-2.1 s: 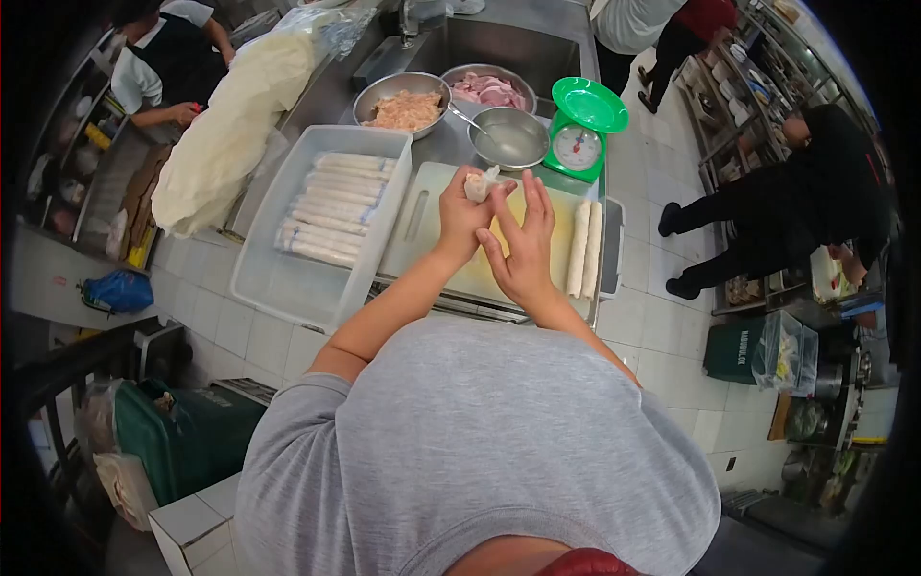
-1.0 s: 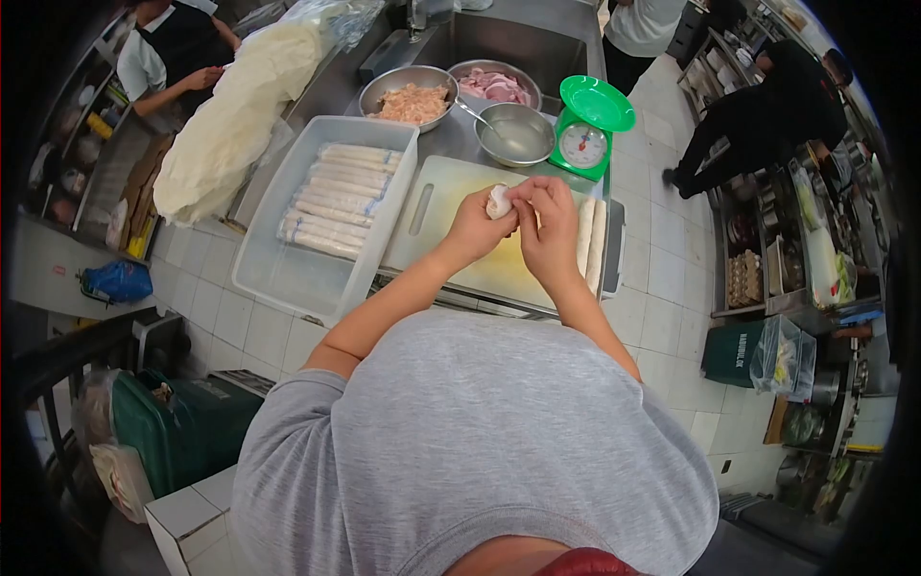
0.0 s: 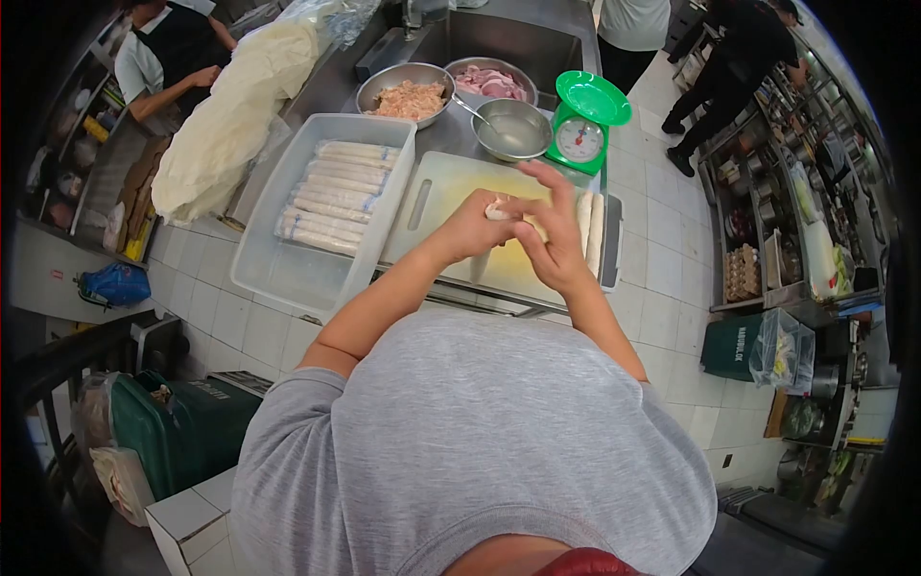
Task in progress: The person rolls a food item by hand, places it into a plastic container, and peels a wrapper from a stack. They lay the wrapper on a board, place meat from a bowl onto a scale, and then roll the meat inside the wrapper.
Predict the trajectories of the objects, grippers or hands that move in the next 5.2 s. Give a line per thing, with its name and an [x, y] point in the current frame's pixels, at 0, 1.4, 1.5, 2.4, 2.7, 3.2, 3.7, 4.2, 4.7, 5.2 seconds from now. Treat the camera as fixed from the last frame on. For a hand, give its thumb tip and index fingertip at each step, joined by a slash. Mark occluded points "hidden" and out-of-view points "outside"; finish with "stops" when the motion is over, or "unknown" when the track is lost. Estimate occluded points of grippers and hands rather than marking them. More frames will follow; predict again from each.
left hand: [527, 230]/[521, 232] [518, 246]/[502, 246] [520, 252]/[502, 251] [514, 242]/[506, 237] [520, 236]/[511, 235] [523, 241]/[507, 238] [524, 237]/[513, 236] [518, 202]/[514, 206] [527, 203]/[519, 207] [510, 164]/[532, 171]
right hand: [512, 225]/[506, 209] [504, 238]/[495, 218] [524, 226]/[498, 207] [497, 244]/[496, 224] [521, 224]/[508, 212] [512, 232]/[501, 216] [531, 223]/[510, 211] [525, 218]/[515, 192] [512, 215]/[499, 187] [491, 230]/[485, 219]

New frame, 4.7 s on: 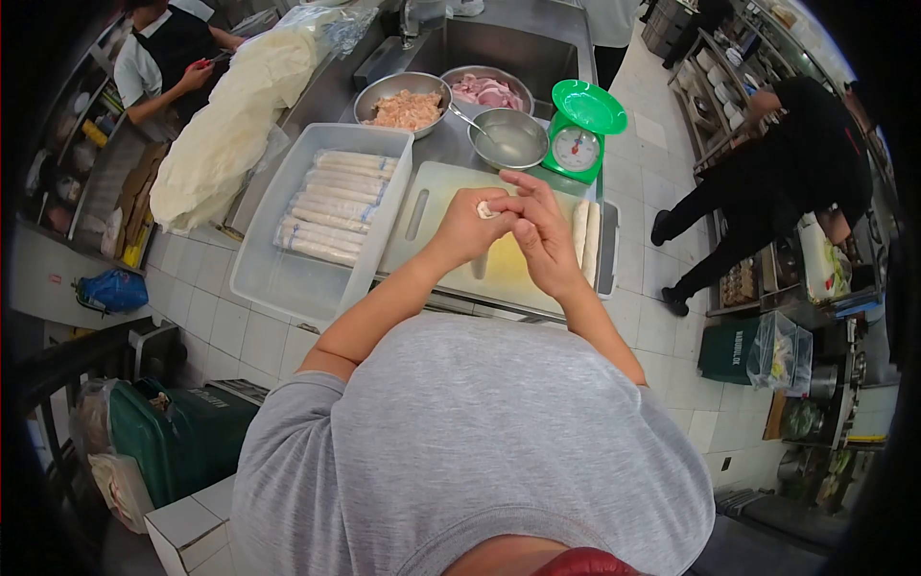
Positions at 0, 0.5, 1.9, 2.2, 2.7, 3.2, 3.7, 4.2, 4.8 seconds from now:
spring roll: [485, 225] [506, 224] [481, 221] [497, 197] [493, 242] [485, 255] [516, 247] [593, 228] [590, 245]
left hand: [524, 214]/[516, 218] [508, 177]/[530, 183] [518, 190]/[506, 200] [526, 192]/[509, 201] [535, 218]/[532, 224] [528, 243]/[521, 247] [550, 236]/[541, 236] [601, 141]/[604, 161] [603, 203]/[604, 201]
right hand: [510, 227]/[497, 199] [489, 241]/[483, 230] [499, 239]/[509, 204] [491, 228]/[503, 192] [559, 206]/[513, 205] [532, 236]/[508, 226] [516, 244]/[530, 231] [583, 277]/[590, 271] [582, 297]/[596, 285]

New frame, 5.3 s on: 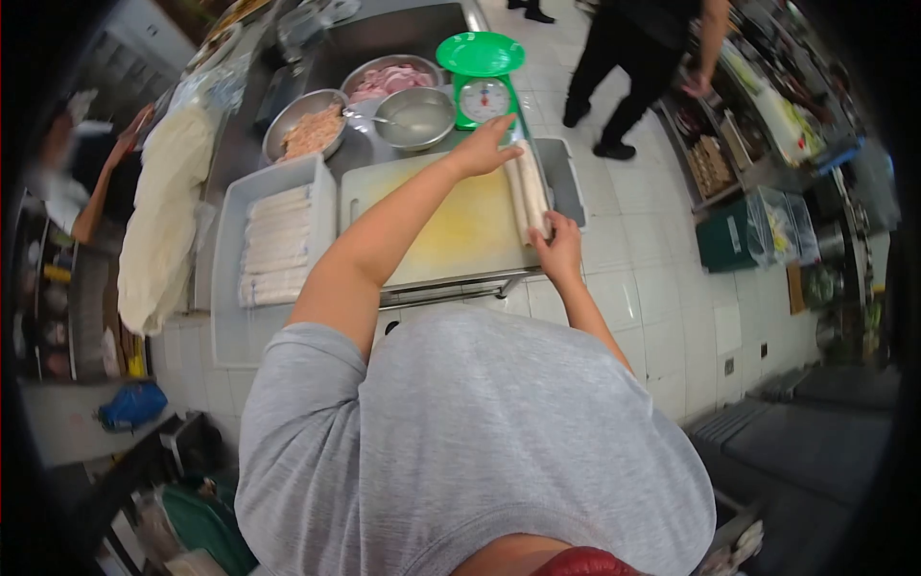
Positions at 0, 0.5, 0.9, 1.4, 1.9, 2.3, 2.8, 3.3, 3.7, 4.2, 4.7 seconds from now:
spring roll: [531, 187] [530, 189] [530, 189] [530, 189] [530, 189] [530, 189] [530, 189] [530, 189] [530, 189] [526, 173] [550, 180]
clear plastic sheet: hidden hidden hidden [168, 102] [154, 106] [168, 106] [165, 102] [173, 95] [160, 71] [320, 94] [413, 207]
left hand: [521, 152]/[511, 114] [186, 144]/[156, 152] [172, 134]/[152, 142] [200, 84]/[193, 78] [190, 73]/[187, 72] [202, 84]/[198, 90] [197, 60]/[180, 68] [146, 84]/[141, 91] [132, 37]/[126, 44] [432, 127]/[419, 120] [442, 224]/[423, 210]
right hand: [531, 232]/[550, 213] [544, 199]/[558, 185] [522, 185]/[534, 170] [533, 206]/[544, 199] [531, 190]/[541, 184] [533, 193]/[542, 185] [540, 195]/[551, 187] [557, 205]/[570, 197] [549, 207]/[561, 196] [511, 202]/[534, 184] [543, 178]/[543, 174]

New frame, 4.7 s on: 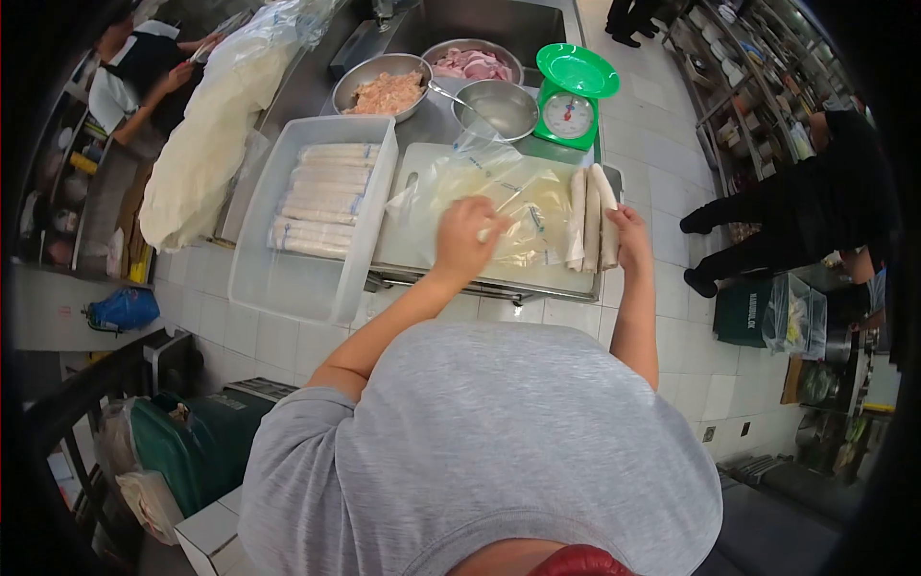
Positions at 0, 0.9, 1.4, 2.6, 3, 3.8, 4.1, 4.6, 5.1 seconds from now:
spring roll: [610, 213] [606, 226] [545, 190] [472, 238] [470, 230] [473, 228] [473, 228] [472, 226] [471, 255]
spring roll: [577, 220] [577, 220] [577, 220] [577, 220] [577, 220] [569, 210] [489, 191] [471, 213] [471, 248]
clear plastic sheet: [482, 202] [462, 190] [459, 205] [461, 202] [464, 197] [467, 195] [464, 204] [464, 191] [469, 211]
left hand: [505, 227]/[491, 207] [451, 104]/[435, 77] [493, 283]/[477, 236] [414, 228]/[412, 228] [423, 203]/[409, 192] [453, 173]/[452, 200] [438, 150]/[450, 194] [458, 214]/[455, 201] [454, 262]/[453, 249]
right hand: [606, 210]/[607, 206] [600, 216]/[602, 213] [542, 198]/[537, 185] [527, 231]/[528, 223] [484, 242]/[490, 220] [561, 208]/[570, 197] [509, 201]/[493, 185] [495, 219]/[486, 203] [495, 259]/[490, 243]

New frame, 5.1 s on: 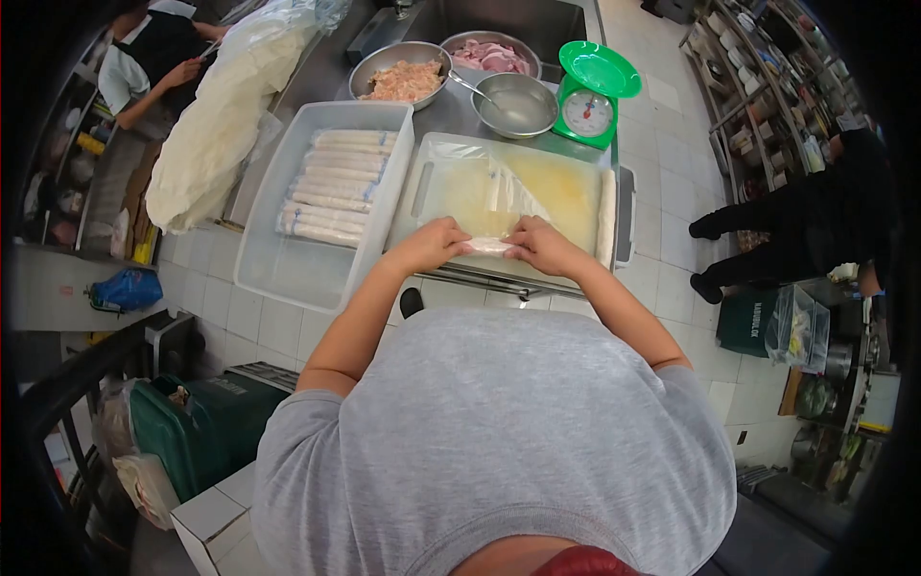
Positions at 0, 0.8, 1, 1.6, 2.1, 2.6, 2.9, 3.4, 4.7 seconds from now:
spring roll: [486, 249] [492, 230] [490, 231] [486, 231] hidden hidden hidden hidden hidden
spring roll: [486, 242] [494, 221] [490, 220] [486, 219] hidden hidden hidden hidden hidden
spring roll: [606, 217] [599, 212] [534, 199] [477, 210] hidden hidden hidden hidden hidden
clear plastic sheet: [486, 204] [492, 202] [487, 207] [485, 208] [489, 211] [487, 205] [486, 216] [313, 227] [309, 249]
left hand: [468, 255]/[468, 242] [493, 205]/[487, 203] [432, 140]/[438, 144] [464, 211]/[458, 192] [478, 212]/[465, 193] [465, 186]/[458, 183] [475, 227]/[471, 196] [302, 249]/[301, 204] [256, 239]/[255, 228]
right hand: [510, 254]/[504, 238] [593, 210]/[603, 196] [538, 205]/[528, 179] [507, 221]/[497, 197] [511, 215]/[513, 204] [522, 195]/[523, 172] [519, 236]/[519, 205] [352, 248]/[349, 214] [341, 255]/[346, 244]

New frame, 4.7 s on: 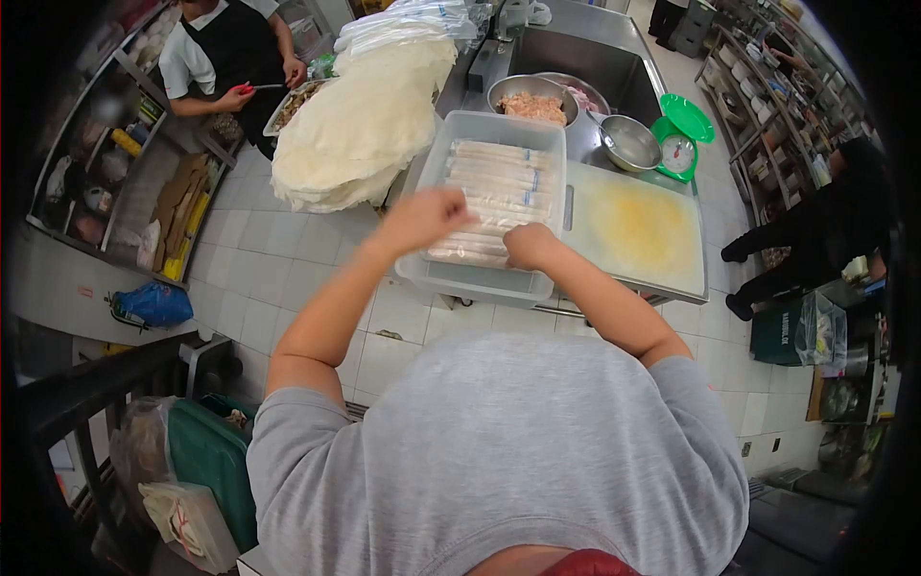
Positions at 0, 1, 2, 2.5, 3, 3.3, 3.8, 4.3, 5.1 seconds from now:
round spring roll wrapper: [345, 141] [346, 137] [352, 107] [363, 117] [361, 98] [392, 89] [638, 132] [649, 234] [669, 243]
left hand: [472, 222]/[456, 214] [333, 150]/[306, 153] [285, 140]/[283, 141] [317, 87]/[304, 97] [279, 86]/[280, 102] [278, 100]/[276, 117] [281, 109]/[277, 123] [337, 61]/[291, 67] [705, 218]/[729, 197]
right hand: [514, 258]/[515, 249] [373, 134]/[375, 129] [401, 67]/[395, 72] [365, 61]/[372, 68] [401, 46]/[413, 53] [475, 40]/[482, 50] [644, 77]/[641, 88] [598, 236]/[607, 225] [707, 216]/[704, 211]

